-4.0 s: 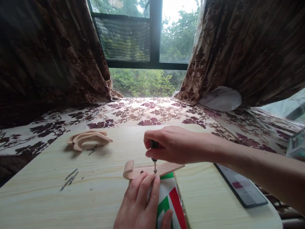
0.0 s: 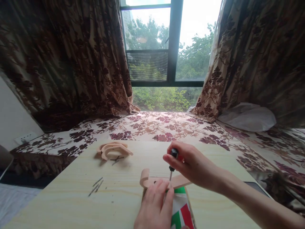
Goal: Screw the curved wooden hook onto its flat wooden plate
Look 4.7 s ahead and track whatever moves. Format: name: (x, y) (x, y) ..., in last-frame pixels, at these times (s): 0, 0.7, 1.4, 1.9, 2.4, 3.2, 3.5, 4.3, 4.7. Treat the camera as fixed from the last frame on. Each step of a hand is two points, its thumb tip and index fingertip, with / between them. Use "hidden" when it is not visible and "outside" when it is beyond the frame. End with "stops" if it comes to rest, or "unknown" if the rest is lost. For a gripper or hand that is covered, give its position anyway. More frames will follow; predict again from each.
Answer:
black-handled screwdriver: (173, 164) (168, 166) (166, 169) (165, 168) (167, 168) (165, 166) (166, 168) (167, 169) (169, 168)
left hand: (174, 214)/(173, 191) (164, 204)/(171, 188) (164, 196)/(171, 188) stops
right hand: (165, 157)/(172, 162) (162, 163)/(165, 162) (161, 162)/(166, 165) (162, 158)/(165, 163) (162, 158)/(168, 162) (160, 155)/(165, 160) (161, 159)/(167, 162) (165, 158)/(169, 163) (167, 160)/(171, 163)

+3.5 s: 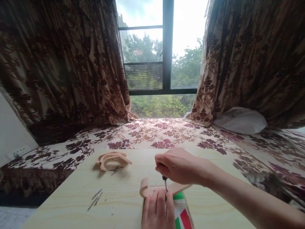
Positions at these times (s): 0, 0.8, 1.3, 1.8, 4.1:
cardboard block with green, white and red print: (176, 213) (176, 215) (177, 221) (178, 221) (176, 215)

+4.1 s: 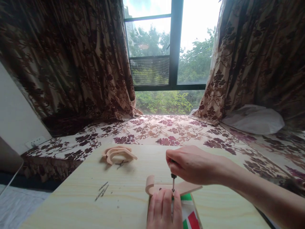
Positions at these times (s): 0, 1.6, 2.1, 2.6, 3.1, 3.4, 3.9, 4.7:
right hand: (172, 164)/(175, 168) (172, 167)/(175, 170) (171, 164)/(174, 167) (170, 164)/(173, 166) (172, 168)/(177, 174) (169, 165)/(175, 170) (173, 170)/(172, 171) (169, 168)/(173, 169)

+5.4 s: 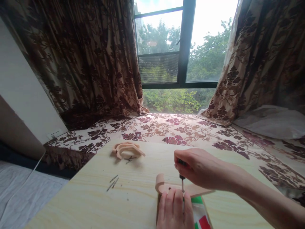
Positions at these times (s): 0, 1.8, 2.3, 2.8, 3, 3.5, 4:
black-handled screwdriver: (182, 174) (185, 173) (184, 174) (185, 173) (186, 172) (186, 168) (241, 182)
cardboard block with green, white and red print: (193, 214) hidden hidden (194, 214) (194, 216) (194, 219) outside
right hand: (180, 164)/(186, 169) (183, 167)/(184, 167) (185, 167)/(185, 170) (183, 167)/(185, 170) (181, 161)/(190, 166) (180, 161)/(189, 165) (221, 182)/(217, 175)

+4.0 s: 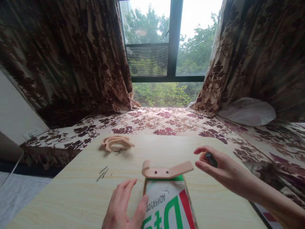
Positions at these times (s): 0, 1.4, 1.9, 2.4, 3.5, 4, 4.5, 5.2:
black-handled screwdriver: (211, 160) hidden (225, 133) (170, 151) (167, 155) (166, 158) (165, 160) (166, 161)
cardboard block with green, white and red print: (168, 205) hidden (167, 192) (175, 192) (173, 191) (174, 190) (175, 196) (175, 193)

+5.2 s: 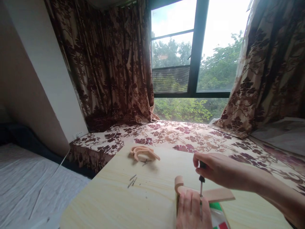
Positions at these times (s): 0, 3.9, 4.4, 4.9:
right hand: (200, 169)/(202, 173) (201, 170)/(203, 172) (200, 167)/(202, 170) (205, 166)/(210, 171)

